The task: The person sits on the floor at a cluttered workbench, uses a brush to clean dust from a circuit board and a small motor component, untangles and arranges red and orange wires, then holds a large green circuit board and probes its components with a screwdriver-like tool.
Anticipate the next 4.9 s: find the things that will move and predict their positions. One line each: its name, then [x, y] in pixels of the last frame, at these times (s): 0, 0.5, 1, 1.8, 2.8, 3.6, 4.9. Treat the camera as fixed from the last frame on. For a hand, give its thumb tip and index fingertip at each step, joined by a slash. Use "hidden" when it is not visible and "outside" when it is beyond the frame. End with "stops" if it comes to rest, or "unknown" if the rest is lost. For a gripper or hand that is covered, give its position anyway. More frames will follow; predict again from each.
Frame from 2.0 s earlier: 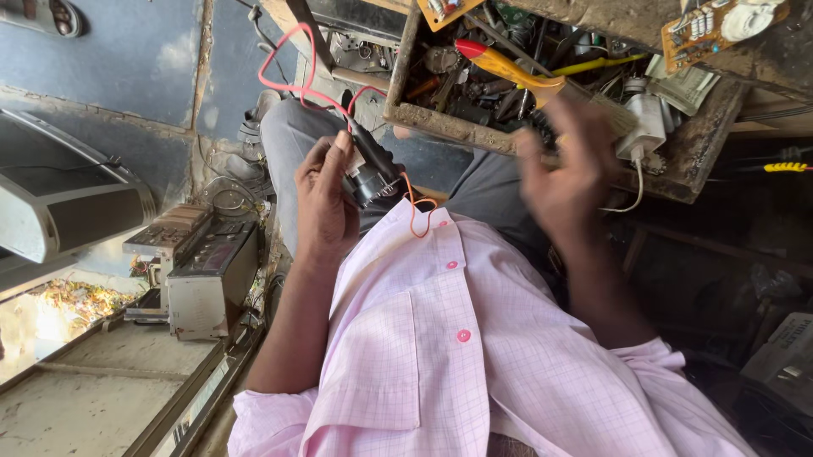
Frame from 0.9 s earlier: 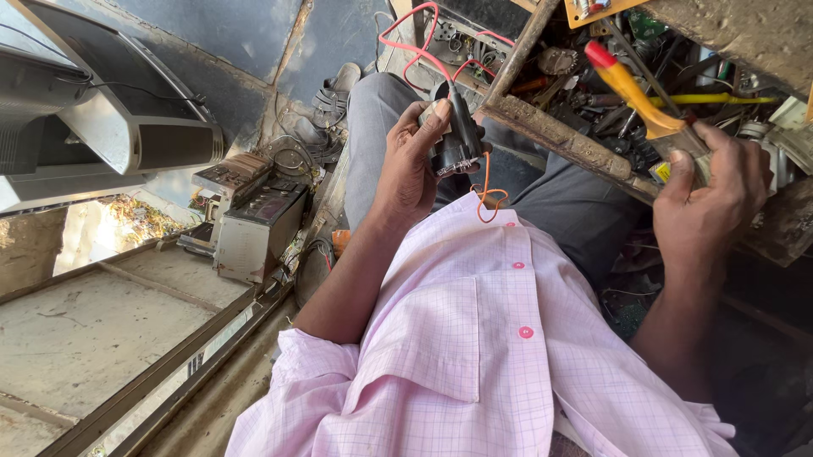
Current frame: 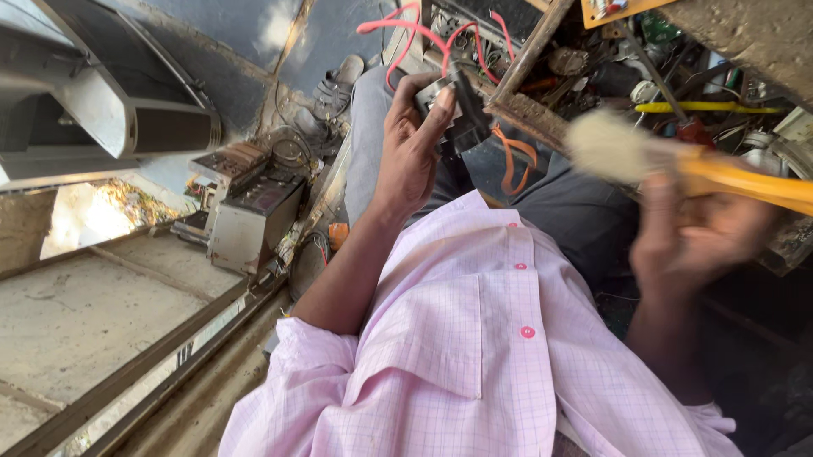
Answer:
paintbrush with yellow and red handle: [692, 168] [657, 151] [624, 160] [610, 178] [640, 209] [640, 209] outside
black flyback transformer with red and orange wires: [460, 116] [448, 133] [463, 143] [450, 140] [550, 157] [549, 143] [549, 143]
left hand: [442, 96]/[446, 83] [421, 107]/[442, 92] [438, 111]/[467, 105] [442, 152]/[447, 102] [556, 201]/[549, 141] [446, 145]/[437, 114] [544, 101]/[504, 47]
right hand: [649, 182]/[682, 165] [647, 182]/[667, 163] [638, 183]/[656, 163] [618, 182]/[644, 169] [552, 194]/[595, 143] [767, 219]/[793, 210] [782, 284]/outside

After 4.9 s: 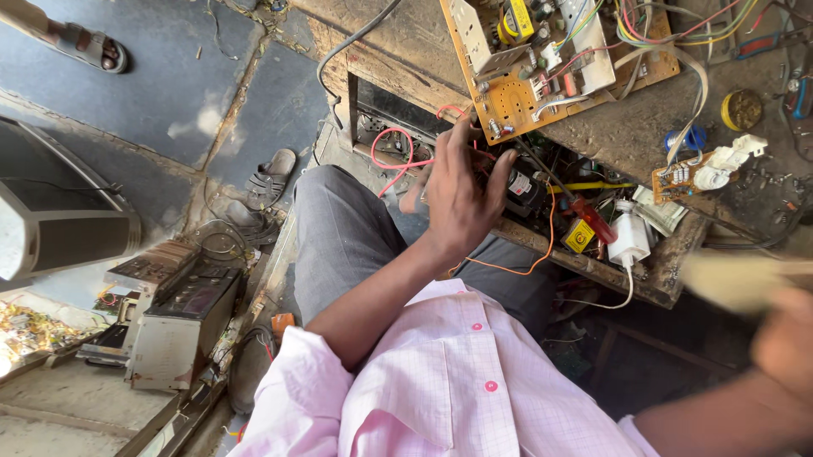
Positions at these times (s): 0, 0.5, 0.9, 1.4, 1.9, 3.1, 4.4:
paintbrush with yellow and red handle: [781, 282] [563, 131] [533, 83] [550, 130] [540, 140] [530, 103] [608, 94]
left hand: [510, 157]/[469, 117] [489, 161]/[473, 130] [480, 165]/[469, 134] [477, 168]/[467, 139] [475, 168]/[465, 137] [476, 172]/[467, 136] [479, 173]/[466, 141]
right hand: [736, 282]/[762, 275] [527, 130]/[560, 111] [493, 93]/[500, 87] [527, 134]/[540, 118] [515, 145]/[526, 121] [516, 112]/[529, 113] [585, 93]/[597, 91]

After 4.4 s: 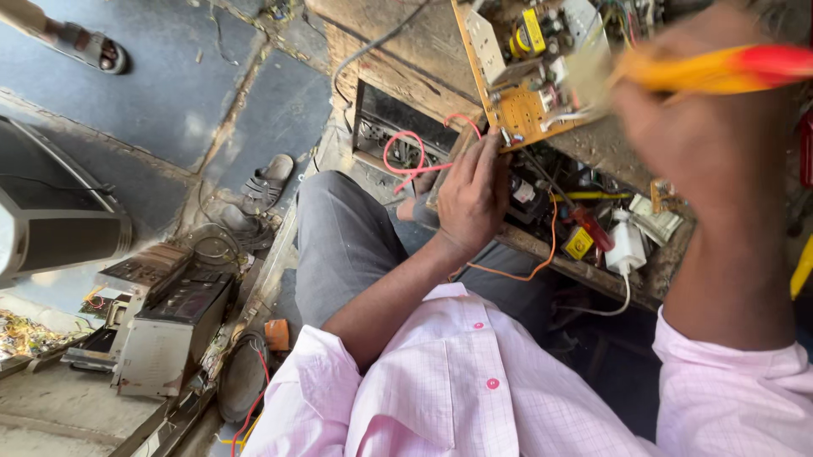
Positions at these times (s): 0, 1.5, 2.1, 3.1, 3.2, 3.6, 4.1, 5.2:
paintbrush with yellow and red handle: [661, 74] [588, 92] [686, 71] [655, 137] [671, 130] [595, 106] [595, 106] [610, 105]
left hand: [505, 163]/[495, 130] [505, 161]/[495, 124] [502, 161]/[490, 124] [527, 165]/[560, 120] [523, 163]/[555, 114] [522, 175]/[545, 130] [524, 171]/[546, 125] [522, 170]/[536, 133]
right hand: [627, 78]/[640, 75] [577, 85]/[580, 66] [674, 87]/[696, 65] [638, 150]/[673, 128] [657, 139]/[691, 114] [572, 116]/[598, 86] [582, 112]/[603, 97] [590, 113]/[616, 100]

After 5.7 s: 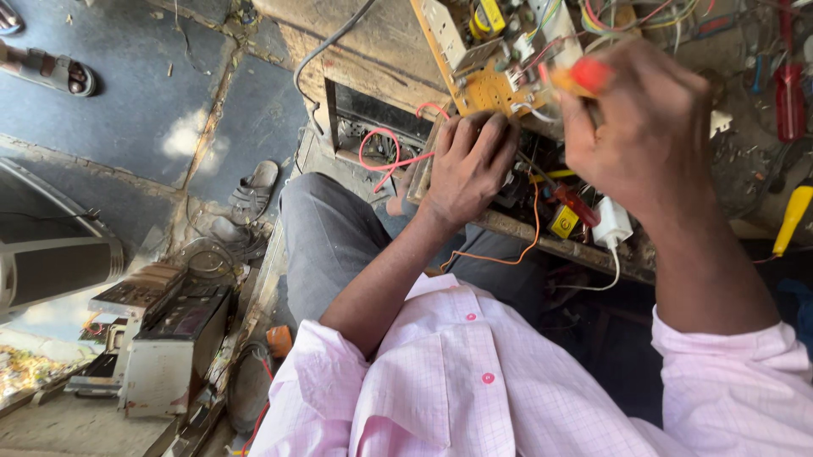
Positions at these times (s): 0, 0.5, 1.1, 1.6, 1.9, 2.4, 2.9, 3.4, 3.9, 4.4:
paintbrush with yellow and red handle: [563, 79] [559, 75] [540, 89] [602, 26] [633, 18] [597, 77] [547, 84] [521, 76] [511, 85] [518, 95]
right hand: [547, 85]/[566, 73] [555, 86]/[566, 71] [535, 102]/[547, 71] [575, 34]/[583, 24] [605, 41]/[629, 18] [564, 91]/[594, 64] [545, 82]/[540, 74] [544, 77]/[539, 77] [540, 67]/[537, 72] [536, 75]/[529, 72]

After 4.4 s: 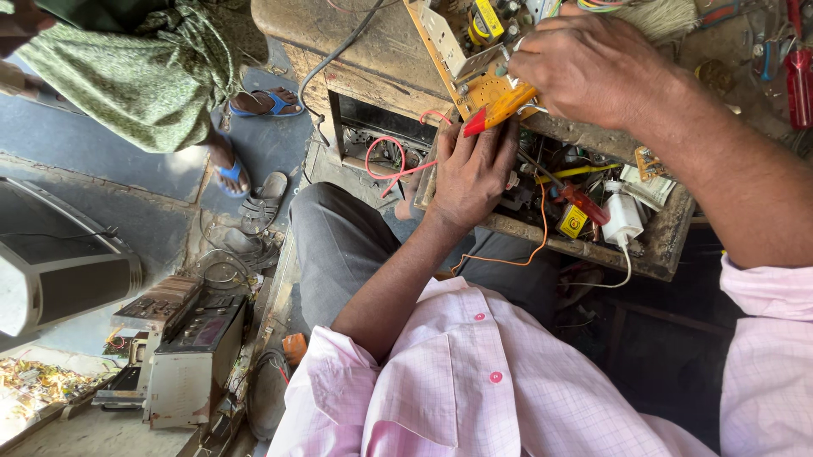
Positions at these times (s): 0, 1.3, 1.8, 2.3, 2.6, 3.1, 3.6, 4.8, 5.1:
paintbrush with yellow and red handle: [525, 93] [569, 23] [657, 52] [604, 25] [590, 4] [615, 16] [595, 27] [595, 48] [566, 66]
right hand: [542, 71]/[534, 69] [555, 18]/outside [616, 54]/[642, 32] [584, 48]/[606, 35] [567, 31]/[607, 22] [584, 41]/[603, 21] [553, 79]/[596, 73] [566, 77]/[592, 62] [551, 89]/[579, 70]

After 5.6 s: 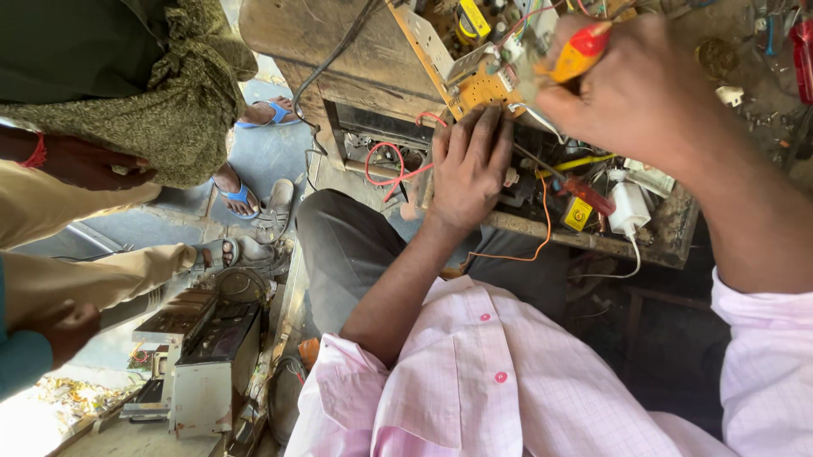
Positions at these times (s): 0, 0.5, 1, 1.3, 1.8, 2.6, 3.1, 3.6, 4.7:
paintbrush with yellow and red handle: [559, 69] [570, 70] [592, 77] [583, 64] [604, 43] [569, 46] [598, 68] [576, 65] [589, 60]
right hand: [556, 87]/[596, 84] [550, 87]/[571, 73] [560, 92]/[581, 81] [559, 89]/[581, 82] [574, 64]/[601, 30] [528, 73]/[578, 41] [561, 74]/[600, 57] [551, 61]/[577, 53] [553, 66]/[600, 57]

